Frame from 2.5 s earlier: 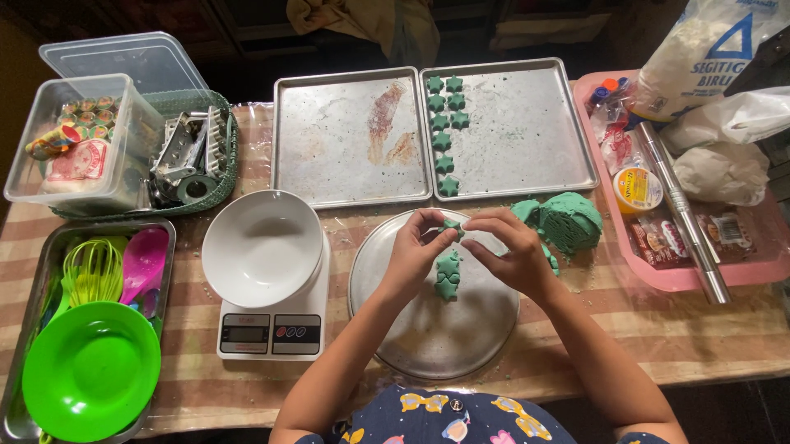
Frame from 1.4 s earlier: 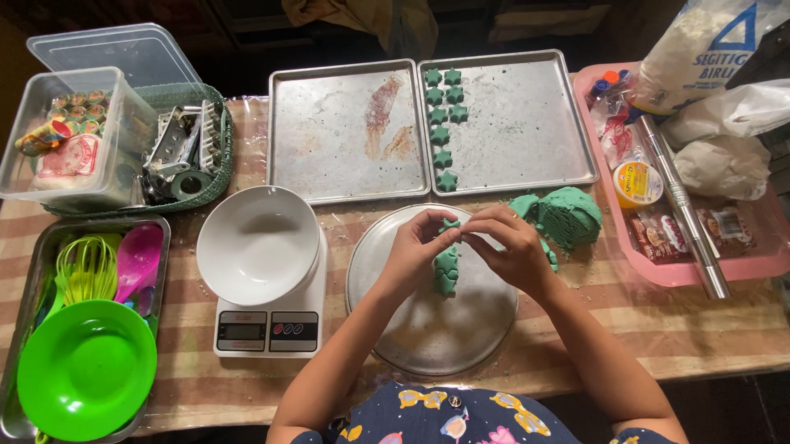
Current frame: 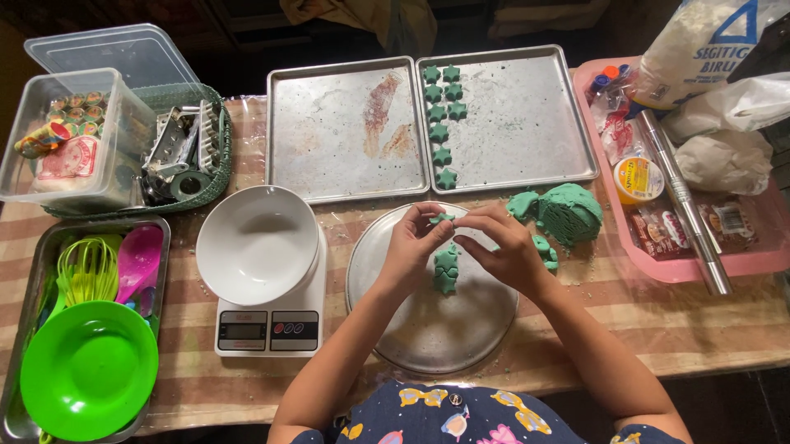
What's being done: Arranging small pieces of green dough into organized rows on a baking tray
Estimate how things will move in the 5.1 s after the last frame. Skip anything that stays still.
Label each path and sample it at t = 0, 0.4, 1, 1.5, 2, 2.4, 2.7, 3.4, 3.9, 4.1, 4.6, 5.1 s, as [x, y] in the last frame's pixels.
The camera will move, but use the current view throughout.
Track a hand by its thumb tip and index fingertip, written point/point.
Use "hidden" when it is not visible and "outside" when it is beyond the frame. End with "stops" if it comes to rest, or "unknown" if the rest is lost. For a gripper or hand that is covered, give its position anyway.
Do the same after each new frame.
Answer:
green dough star: [442, 221] [451, 223] [445, 221] [451, 224] [448, 219] [448, 224] [451, 223] [457, 223] [462, 143] [457, 138] [461, 137] [454, 133]
left hand: [448, 222]/[441, 213] [456, 226]/[446, 215] [452, 224]/[443, 204] [458, 226]/[454, 211] [455, 226]/[449, 212] [462, 231]/[457, 213] [460, 230]/[456, 209] [460, 232]/[456, 220] [441, 222]/[444, 213] [443, 225]/[447, 216] stops
right hand: [456, 236]/[454, 223] [462, 230]/[459, 225] [459, 233]/[463, 219] [462, 229]/[462, 224] [463, 229]/[462, 221] [462, 231]/[459, 228] [465, 230]/[464, 215] [464, 231]/[464, 210] [469, 142]/[472, 131] [465, 135]/[470, 125] [473, 146]/[474, 129] [466, 137]/[461, 122]

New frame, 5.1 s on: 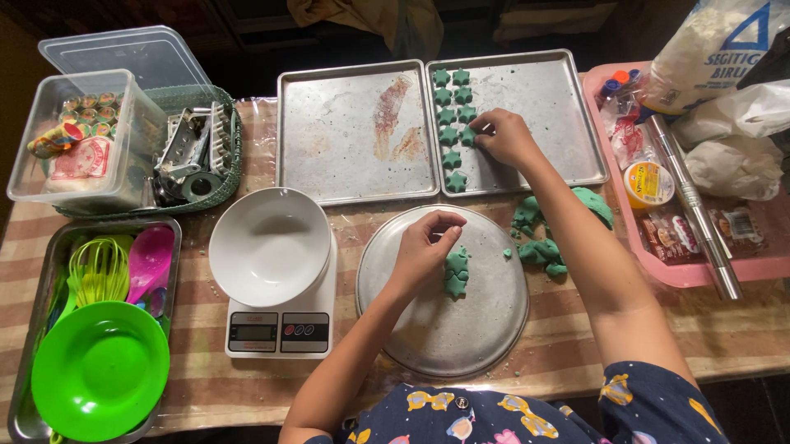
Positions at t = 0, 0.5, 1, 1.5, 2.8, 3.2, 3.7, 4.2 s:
green dough star: [456, 286] [456, 286] [456, 286] [461, 283] [462, 245] [472, 232] [484, 227] [489, 216]
flat green dough piece: [457, 261] [457, 261] [457, 261] [465, 263] [455, 232] [456, 225] [463, 229] [457, 287]
left hand: [460, 230]/[464, 221] [461, 230]/[465, 222] [455, 233]/[462, 221] [456, 269]/[462, 256] [457, 235]/[459, 219] [460, 228]/[457, 213] [461, 229]/[461, 219] [473, 246]/[469, 225]
right hand: [478, 139]/[473, 125] [479, 136]/[474, 123] [486, 139]/[479, 117] [486, 220]/[467, 211] [493, 231]/[487, 228] [475, 243]/[471, 230] [478, 230]/[476, 222] [486, 225]/[483, 214]

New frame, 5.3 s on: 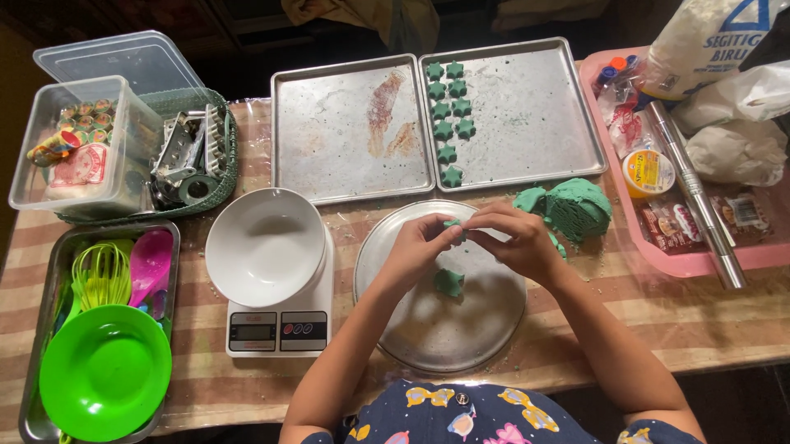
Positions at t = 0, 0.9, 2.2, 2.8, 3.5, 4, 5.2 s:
left hand: [463, 228]/[463, 223] [463, 230]/[456, 213] [460, 228]/[456, 205] [461, 228]/[453, 214] [460, 227]/[452, 210] [461, 230]/[455, 215] [461, 227]/[449, 218]

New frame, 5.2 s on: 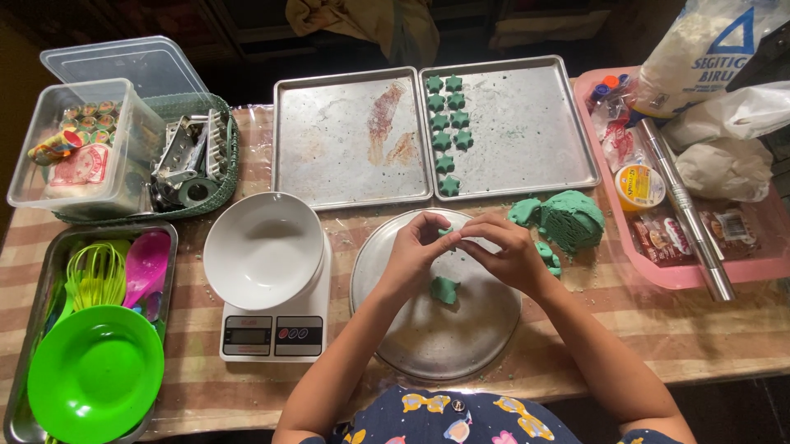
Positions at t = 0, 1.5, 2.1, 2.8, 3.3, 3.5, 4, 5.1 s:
right hand: [460, 240]/[456, 237] [461, 236]/[460, 233] [463, 235]/[459, 234] [463, 237]/[456, 227] [460, 242]/[457, 238] [461, 242]/[457, 238] [488, 223]/[490, 229] [463, 243]/[460, 238]

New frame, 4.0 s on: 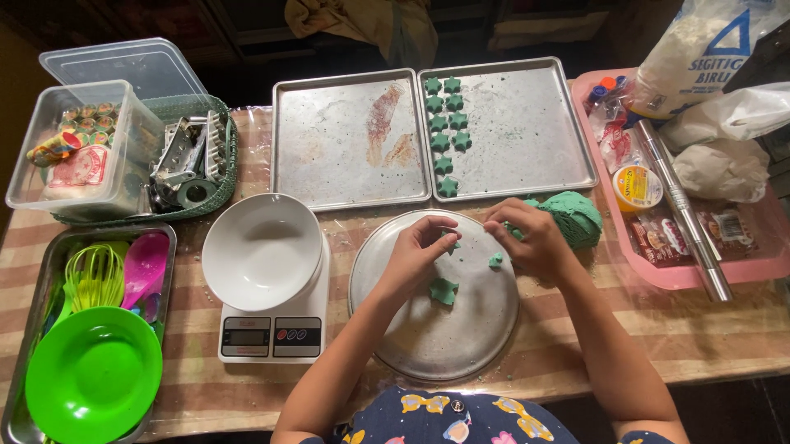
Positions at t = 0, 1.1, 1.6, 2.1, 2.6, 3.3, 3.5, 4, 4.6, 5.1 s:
green dough star: [448, 237] [449, 236] [453, 233] [452, 233] [452, 232] [450, 230] [449, 230] [452, 232] [456, 232] [466, 162]
right hand: [485, 224]/[488, 230] [461, 244]/[458, 239] [467, 236]/[460, 229] [464, 239]/[462, 231] [460, 243]/[457, 234] [461, 240]/[459, 236] [459, 239]/[458, 233] [460, 239]/[458, 234] [459, 237]/[456, 214] [472, 162]/[474, 148]

